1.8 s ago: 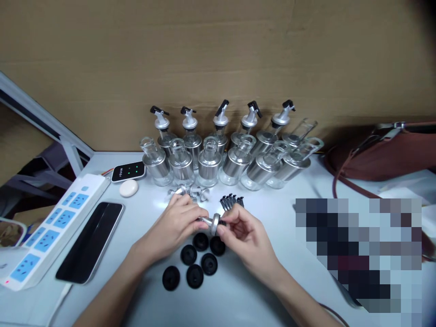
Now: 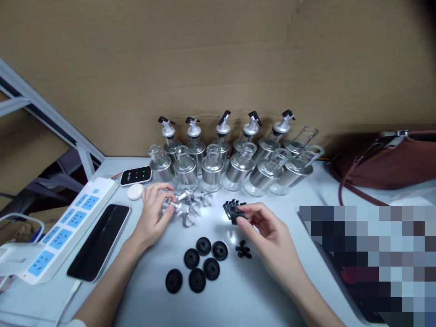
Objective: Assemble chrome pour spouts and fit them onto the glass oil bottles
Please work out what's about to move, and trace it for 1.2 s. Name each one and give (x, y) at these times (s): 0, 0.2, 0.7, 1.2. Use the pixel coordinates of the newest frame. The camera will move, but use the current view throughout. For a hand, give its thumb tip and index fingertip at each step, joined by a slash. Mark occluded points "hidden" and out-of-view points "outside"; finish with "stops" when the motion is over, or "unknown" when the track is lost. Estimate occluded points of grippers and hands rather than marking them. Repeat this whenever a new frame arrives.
chrome pour spout: (171, 205) (177, 207) (180, 222) (179, 225)
round black rubber stopper: (236, 215) (233, 220) (213, 227) (213, 235)
left hand: (173, 203)/(176, 202) (178, 204)/(180, 200) (176, 219)/(185, 197) (180, 210)/(180, 192)
right hand: (237, 218)/(237, 213) (233, 221)/(233, 217) (220, 237)/(207, 226) (222, 236)/(208, 228)

